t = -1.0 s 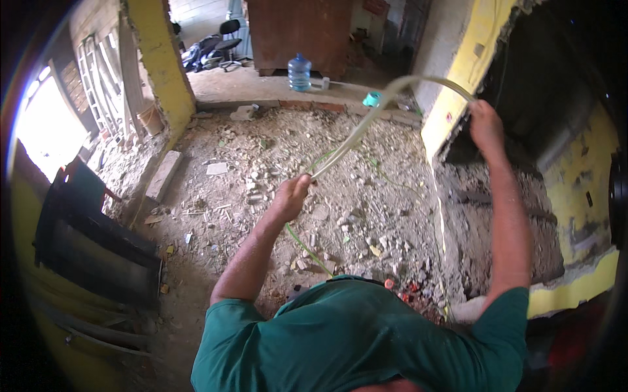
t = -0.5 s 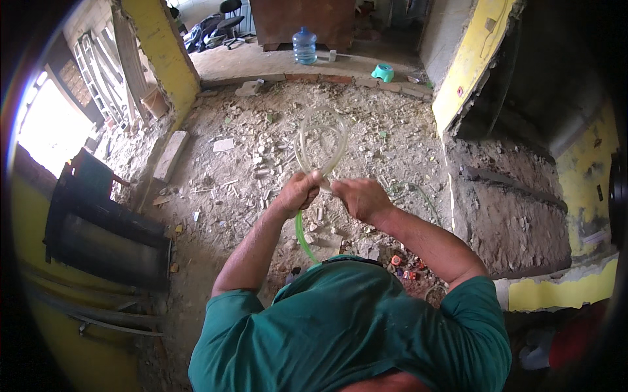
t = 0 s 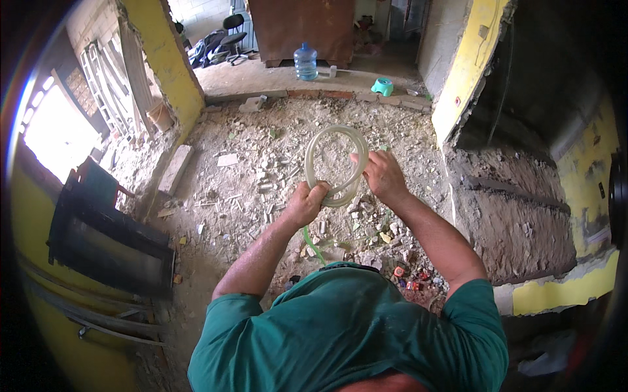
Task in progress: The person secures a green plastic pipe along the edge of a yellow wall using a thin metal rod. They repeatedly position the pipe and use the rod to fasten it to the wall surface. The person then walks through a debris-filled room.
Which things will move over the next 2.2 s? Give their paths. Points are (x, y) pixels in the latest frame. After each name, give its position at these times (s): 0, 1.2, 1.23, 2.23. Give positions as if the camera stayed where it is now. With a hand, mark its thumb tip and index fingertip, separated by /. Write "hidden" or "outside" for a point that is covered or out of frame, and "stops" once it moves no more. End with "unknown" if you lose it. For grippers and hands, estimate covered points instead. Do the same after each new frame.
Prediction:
translucent greenish plastic hose: (337, 167) (324, 212) (321, 213) (341, 205)
left hand: (323, 183)/(326, 199) (311, 203)/(305, 196) (310, 203)/(302, 195) (348, 186)/(345, 184)
right hand: (363, 171)/(355, 159) (341, 216)/(347, 191) (342, 219)/(348, 193) (349, 231)/(354, 221)

